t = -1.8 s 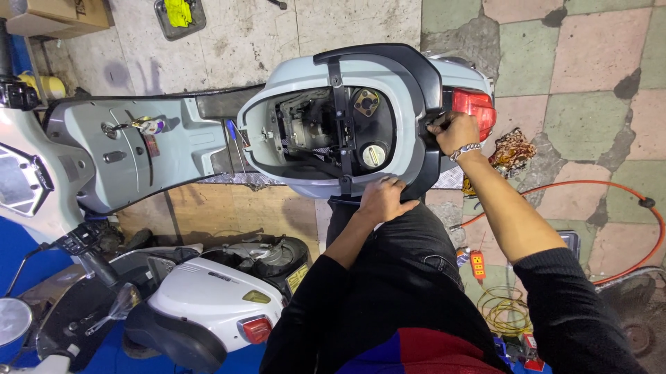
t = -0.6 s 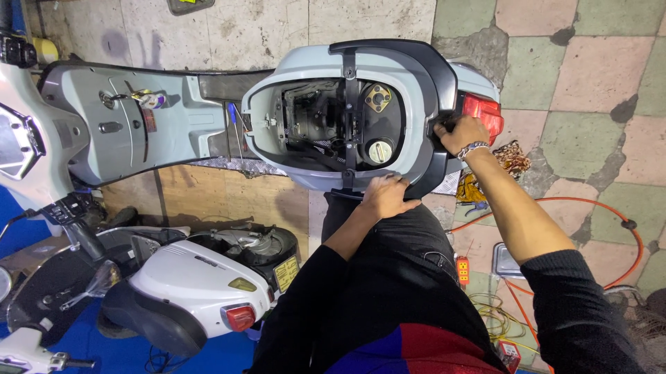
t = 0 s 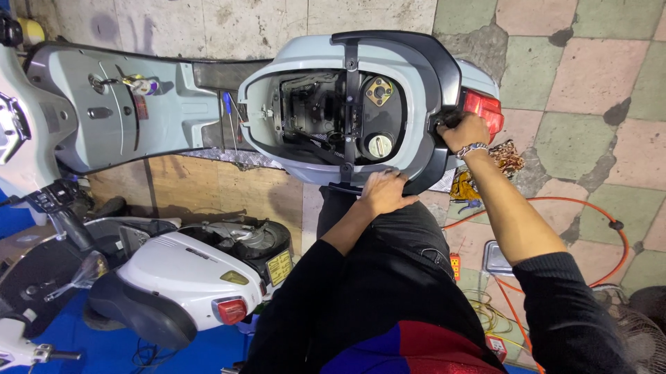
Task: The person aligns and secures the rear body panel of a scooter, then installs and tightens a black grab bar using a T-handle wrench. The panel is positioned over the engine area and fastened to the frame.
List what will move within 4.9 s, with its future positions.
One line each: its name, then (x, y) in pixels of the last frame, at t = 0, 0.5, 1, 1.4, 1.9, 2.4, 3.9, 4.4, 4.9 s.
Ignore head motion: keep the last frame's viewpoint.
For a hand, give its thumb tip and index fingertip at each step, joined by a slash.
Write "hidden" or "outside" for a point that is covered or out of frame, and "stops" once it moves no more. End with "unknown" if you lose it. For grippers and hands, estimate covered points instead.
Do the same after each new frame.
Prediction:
left hand: (418, 198)/(402, 182) (365, 154)/(371, 150) (326, 93)/(324, 94) (337, 54)/(339, 42) (337, 53)/(339, 40) (337, 52)/(339, 40) (333, 49)/(335, 36) stops
right hand: (443, 129)/(450, 125) (377, 163)/(381, 160) (341, 112)/(350, 110) (348, 72)/(356, 65) (339, 73)/(337, 66) (338, 72)/(339, 68) (335, 67)/(341, 59) stops

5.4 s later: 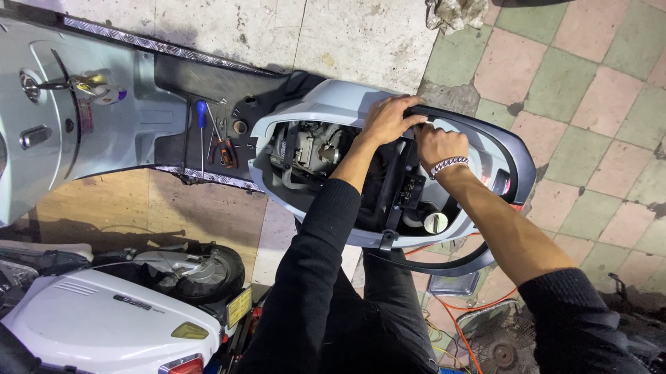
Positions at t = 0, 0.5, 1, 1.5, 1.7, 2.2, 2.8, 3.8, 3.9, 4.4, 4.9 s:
left hand: (423, 118)/(423, 103) (422, 116)/(423, 101) (421, 102)/(409, 91) (377, 237)/(381, 232) (375, 249)/(378, 246) (376, 251)/(373, 251) (379, 255)/(374, 253) (381, 255)/(372, 247) (381, 254)/(366, 241) (378, 251)/(371, 244) (310, 234)/(307, 229)
right hand: (419, 136)/(432, 137) (420, 138)/(426, 127) (416, 138)/(435, 125) (383, 263)/(384, 252) (379, 283)/(382, 275) (388, 249)/(397, 249) (381, 243)/(379, 236) (375, 249)/(391, 228) (384, 242)/(391, 230) (380, 243)/(389, 225) (362, 247)/(375, 235)

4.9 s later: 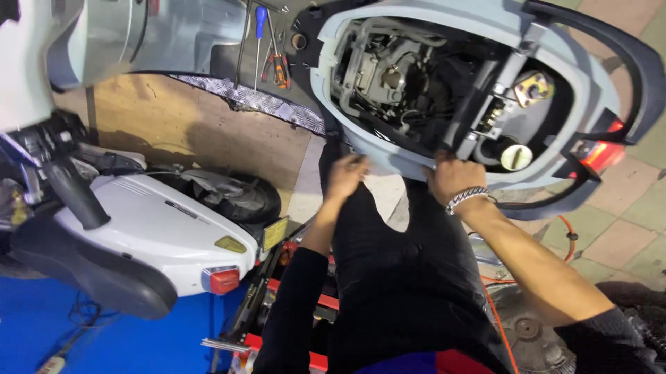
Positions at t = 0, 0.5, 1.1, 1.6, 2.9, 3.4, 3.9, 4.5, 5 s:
black T-handle wrench: (242, 42) (263, 49) (260, 23) (518, 45) (510, 26) (508, 28) (498, 36) (498, 30) (501, 40)
left hand: (367, 160)/(363, 156) (282, 75)/(277, 71) (286, 82)/(282, 73) (484, 89)/(485, 85) (509, 76)/(514, 72) (497, 77)/(496, 76) (497, 72)/(498, 69) (506, 83)/(491, 85) (513, 85)/(503, 83)
right hand: (427, 173)/(444, 164) (302, 129)/(310, 127) (317, 140)/(326, 136) (517, 80)/(524, 87) (535, 77)/(546, 71) (531, 84)/(541, 73) (539, 77)/(547, 62) (527, 75)/(541, 70) (535, 77)/(550, 76)

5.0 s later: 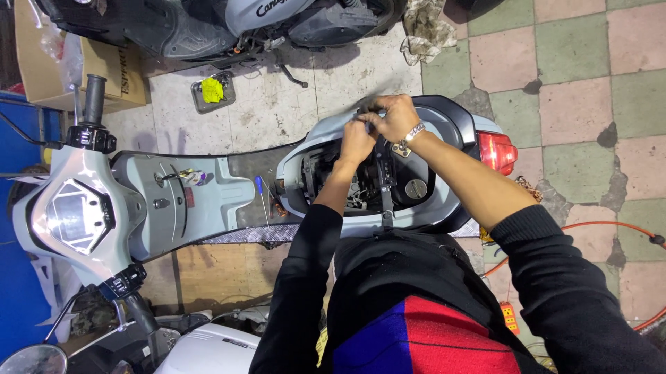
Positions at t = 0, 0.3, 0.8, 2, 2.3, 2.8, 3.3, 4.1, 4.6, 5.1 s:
black T-handle wrench: (363, 108) (363, 105) (365, 105) (370, 113) (348, 116) (359, 102) (361, 99) (349, 105) (350, 112) (347, 105)
left hand: (375, 126)/(371, 128) (371, 130)/(370, 130) (369, 125)/(369, 128) (344, 105)/(347, 111) (346, 103)/(335, 107) (368, 118)/(371, 113) (367, 88)/(372, 73) (373, 64)/(369, 58) (345, 148)/(340, 134) (307, 62)/(326, 63)
right hand: (364, 117)/(369, 112) (359, 118)/(364, 110) (360, 114)/(364, 113) (380, 126)/(381, 116) (380, 126)/(367, 103) (363, 122)/(362, 117) (358, 121)/(364, 117) (351, 122)/(352, 117) (357, 121)/(358, 111) (345, 113)/(351, 117)

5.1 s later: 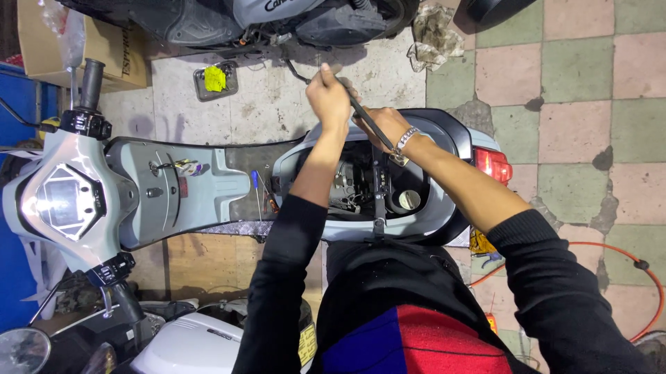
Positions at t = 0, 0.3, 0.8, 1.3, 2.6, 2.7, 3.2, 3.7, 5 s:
black T-handle wrench: (360, 112) (353, 103) (355, 100) (357, 112) (362, 221) (357, 224) (363, 240) (351, 243) (353, 243)
left hand: (324, 66)/(343, 68) (378, 115)/(332, 91) (369, 124)/(349, 83) (354, 134)/(351, 125) (371, 227)/(372, 220) (371, 229)/(372, 225) (366, 234)/(372, 226) (367, 236)/(369, 229) (362, 239)/(362, 235)
right hand: (357, 119)/(362, 124) (369, 127)/(362, 115) (372, 131)/(338, 75) (353, 123)/(361, 89) (364, 231)/(371, 221) (359, 236)/(367, 227) (361, 260)/(361, 247) (348, 260)/(336, 239) (356, 254)/(367, 254)

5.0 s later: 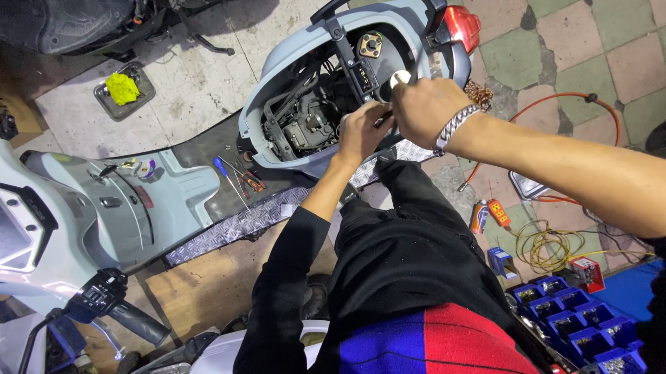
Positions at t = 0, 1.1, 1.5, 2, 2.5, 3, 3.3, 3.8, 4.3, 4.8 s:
black T-handle wrench: (387, 114) (411, 106) (408, 112) (400, 109) (419, 112) (420, 113) (420, 121) (428, 104) (427, 105) (434, 102)
left hand: (391, 118)/(389, 113) (420, 121)/(408, 108) (403, 130)/(403, 125) (407, 127)/(407, 132) (413, 149)/(387, 124) (405, 148)/(384, 122) (398, 149)/(382, 126) (403, 151)/(385, 128) (436, 141)/(397, 110) (453, 101)/(458, 92)
right hand: (401, 107)/(413, 105) (422, 112)/(424, 107) (421, 118)/(419, 109) (417, 121)/(413, 111) (409, 119)/(418, 107) (419, 120)/(431, 118) (424, 126)/(417, 118) (412, 113)/(419, 106) (421, 114)/(424, 112) (406, 133)/(398, 106)

